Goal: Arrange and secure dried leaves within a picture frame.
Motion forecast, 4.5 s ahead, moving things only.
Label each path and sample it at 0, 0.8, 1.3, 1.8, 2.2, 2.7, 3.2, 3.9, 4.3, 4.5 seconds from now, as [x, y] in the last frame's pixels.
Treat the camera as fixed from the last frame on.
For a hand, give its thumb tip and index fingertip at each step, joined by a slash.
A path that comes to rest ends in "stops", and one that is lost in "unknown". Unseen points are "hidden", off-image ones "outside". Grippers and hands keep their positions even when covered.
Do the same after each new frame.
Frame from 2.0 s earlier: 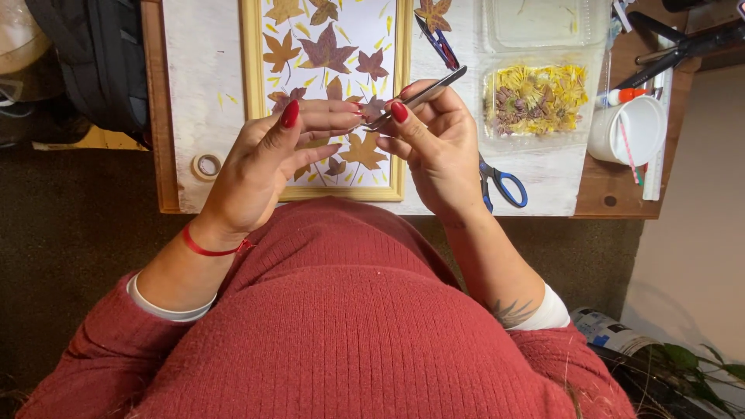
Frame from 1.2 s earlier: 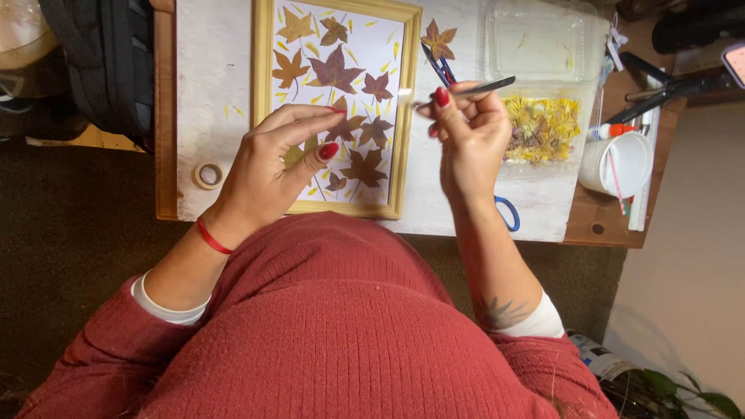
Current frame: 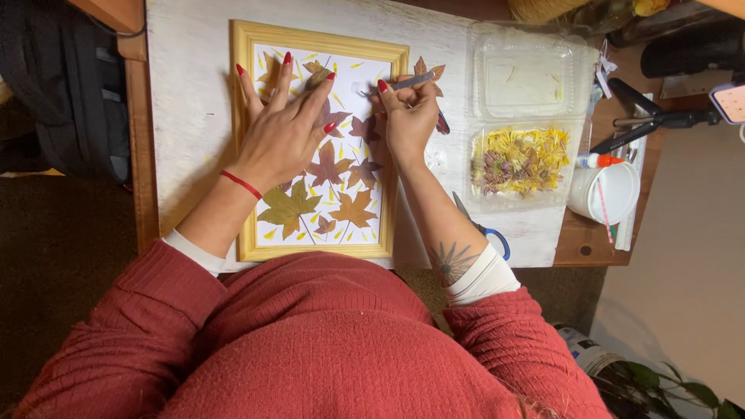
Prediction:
metal tweezers: [399, 84] [400, 78] [399, 78] [399, 76] [395, 70] [431, 94] [477, 73] [462, 57] stops
left hand: [324, 126]/[330, 75] [340, 116]/[356, 72] [346, 114]/[357, 77] [348, 120]/[355, 79] [346, 122]/[357, 79] [335, 118]/[340, 66] [407, 152]/[413, 110] [413, 158]/[417, 112] stops
right hand: [386, 86]/[399, 82] [383, 80]/[396, 77] [382, 80]/[393, 77] [384, 78]/[395, 73] [380, 74]/[391, 67] [415, 98]/[427, 88] [472, 75]/[483, 65] [457, 64]/[470, 52] [460, 64]/[468, 53] [456, 66]/[463, 55]

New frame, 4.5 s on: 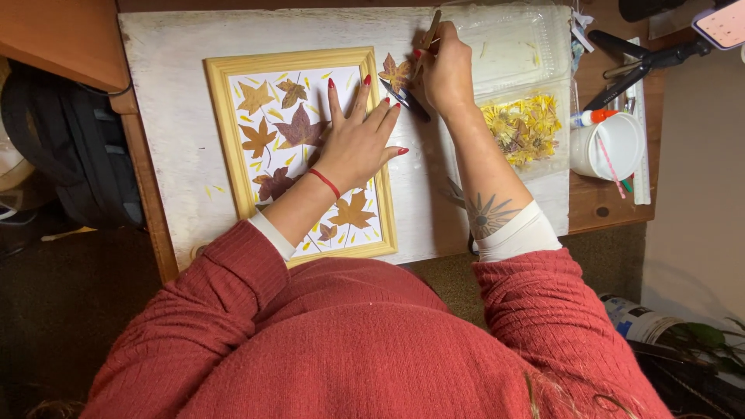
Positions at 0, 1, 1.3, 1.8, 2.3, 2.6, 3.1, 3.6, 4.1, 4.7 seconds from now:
metal tweezers: [426, 41] [368, 50] [358, 55] stops
mottled orange-brown maple leaf: [395, 72] [335, 91] stops
left hand: [402, 153]/[396, 104] [310, 211]/[300, 175] [310, 212]/[298, 175] [305, 203]/[297, 168] [306, 198]/[296, 163] [305, 198]/[294, 163] [333, 172]/[326, 136] [344, 156]/[335, 109] stops
right hand: [426, 52]/[430, 39] [362, 62]/[364, 50] [357, 66]/[366, 59] [353, 64]/[362, 58] [351, 64]/[353, 57] stops

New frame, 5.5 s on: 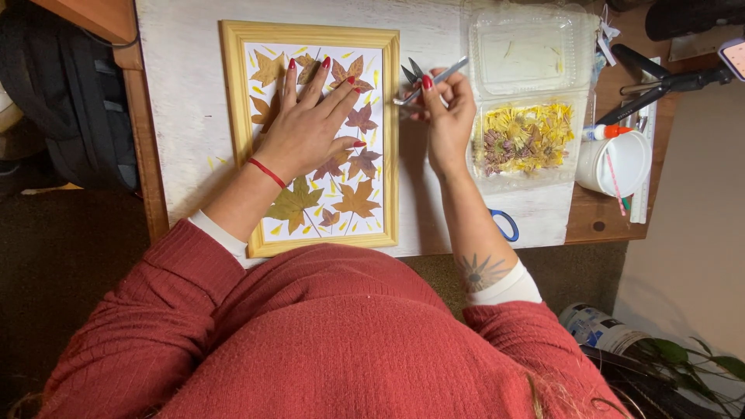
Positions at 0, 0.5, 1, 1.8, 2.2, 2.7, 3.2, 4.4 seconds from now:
metal tweezers: [432, 83] [441, 115] [441, 112] [435, 121] [436, 122] [443, 129] [418, 201] [409, 214]
left hand: [361, 145]/[354, 89] [361, 147]/[355, 82] [368, 145]/[361, 73] [376, 135]/[363, 64] [375, 131]/[367, 61] [273, 174]/[226, 105] [269, 258]/[217, 197] [271, 280]/[219, 226]
right hand: [429, 83]/[433, 75] [438, 117]/[444, 107] [436, 114]/[443, 103] [432, 119]/[436, 112] [434, 121]/[438, 113] [439, 130]/[450, 118] [412, 202]/[419, 190] [406, 212]/[411, 206]

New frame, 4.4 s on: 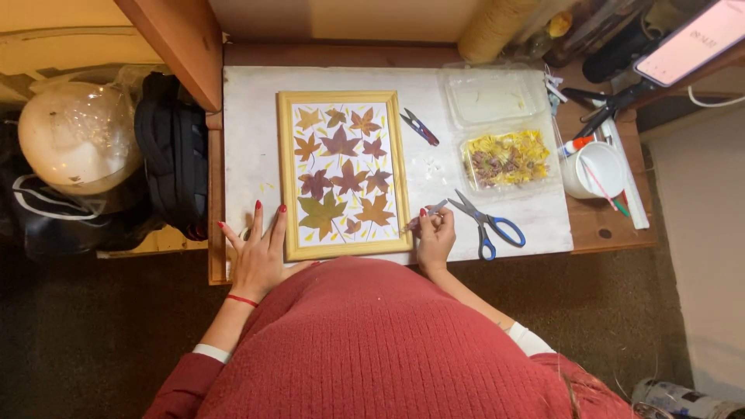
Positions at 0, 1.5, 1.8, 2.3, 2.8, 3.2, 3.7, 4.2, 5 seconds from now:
metal tweezers: [426, 215] [415, 169] [388, 182] [384, 202] [385, 241] [387, 238] [385, 244] stops
small roll of white tape: [247, 234] [261, 211] [275, 204] [334, 212] [346, 237] [350, 237] stops
left hand: [313, 263]/[280, 207] [275, 226]/[265, 214] [283, 215]/[274, 212] [338, 237]/[328, 221] [340, 254]/[338, 239] [349, 260]/[348, 226] [350, 257]/[346, 224] [351, 259]/[336, 240] [357, 253]/[344, 229]
right hand: [423, 213]/[428, 210] [413, 171]/[417, 171] [385, 183]/[383, 186] [356, 223]/[361, 199] [363, 247]/[364, 240] [364, 242]/[368, 233] stops

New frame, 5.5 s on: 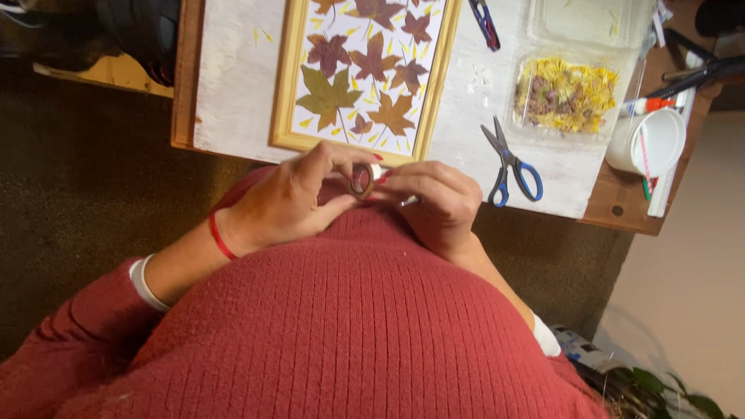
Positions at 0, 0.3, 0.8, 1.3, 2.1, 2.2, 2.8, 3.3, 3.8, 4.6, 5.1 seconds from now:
metal tweezers: [409, 201] [426, 191] [427, 192] [426, 196] [400, 218] [402, 227] [429, 182] [433, 178] [421, 190] [419, 203] [468, 127]
small roll of white tape: [365, 178] [365, 176] [367, 175] [368, 174] [366, 169] [366, 169] [367, 172] [370, 172] [372, 174] [375, 170] [359, 155]
left hand: [359, 199]/[349, 166] [359, 198]/[346, 161] [361, 195]/[355, 160] [362, 195]/[356, 160] [359, 193]/[359, 163] [360, 193]/[359, 160] [369, 201]/[360, 157] [369, 197]/[372, 161] [369, 195]/[384, 160] [375, 193]/[385, 165] [354, 171]/[368, 138]
right hand: [375, 189]/[390, 180] [377, 185]/[397, 170] [376, 185]/[397, 174] [378, 184]/[400, 179] [386, 189]/[393, 181] [382, 205]/[390, 192] [383, 179]/[398, 170] [385, 174]/[401, 170] [384, 180]/[403, 169] [390, 189]/[399, 177] [458, 143]/[463, 131]

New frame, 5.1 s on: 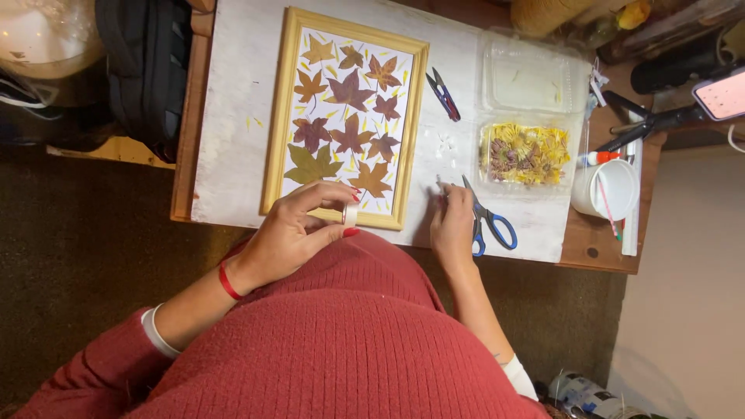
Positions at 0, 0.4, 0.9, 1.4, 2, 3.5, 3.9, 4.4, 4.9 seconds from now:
small roll of white tape: [349, 215] [349, 203] [344, 195] [346, 197] [354, 215] [232, 168] [244, 172] [249, 177] [249, 177]
blue-handled scissors: [482, 213] [482, 213] [488, 215] [491, 236] [429, 219] [486, 216] [484, 208] stops
small piece of clear tape: hidden hidden hidden hidden hidden hidden hidden [346, 178] [377, 194]
left hand: [346, 229]/[356, 201] [343, 226]/[349, 195] [341, 214]/[338, 178] [346, 217]/[348, 183] [352, 231]/[360, 200] [244, 176]/[230, 138] [255, 175]/[250, 146] [328, 184]/[344, 175] [364, 205]/[377, 191]
right hand: [441, 196]/[445, 185] [441, 197]/[444, 185] [487, 242]/[503, 219] [497, 262]/[516, 232] [446, 252]/[436, 203] [485, 245]/[496, 211] [485, 237]/[501, 207] [407, 213]/[404, 204] [391, 206]/[384, 203]

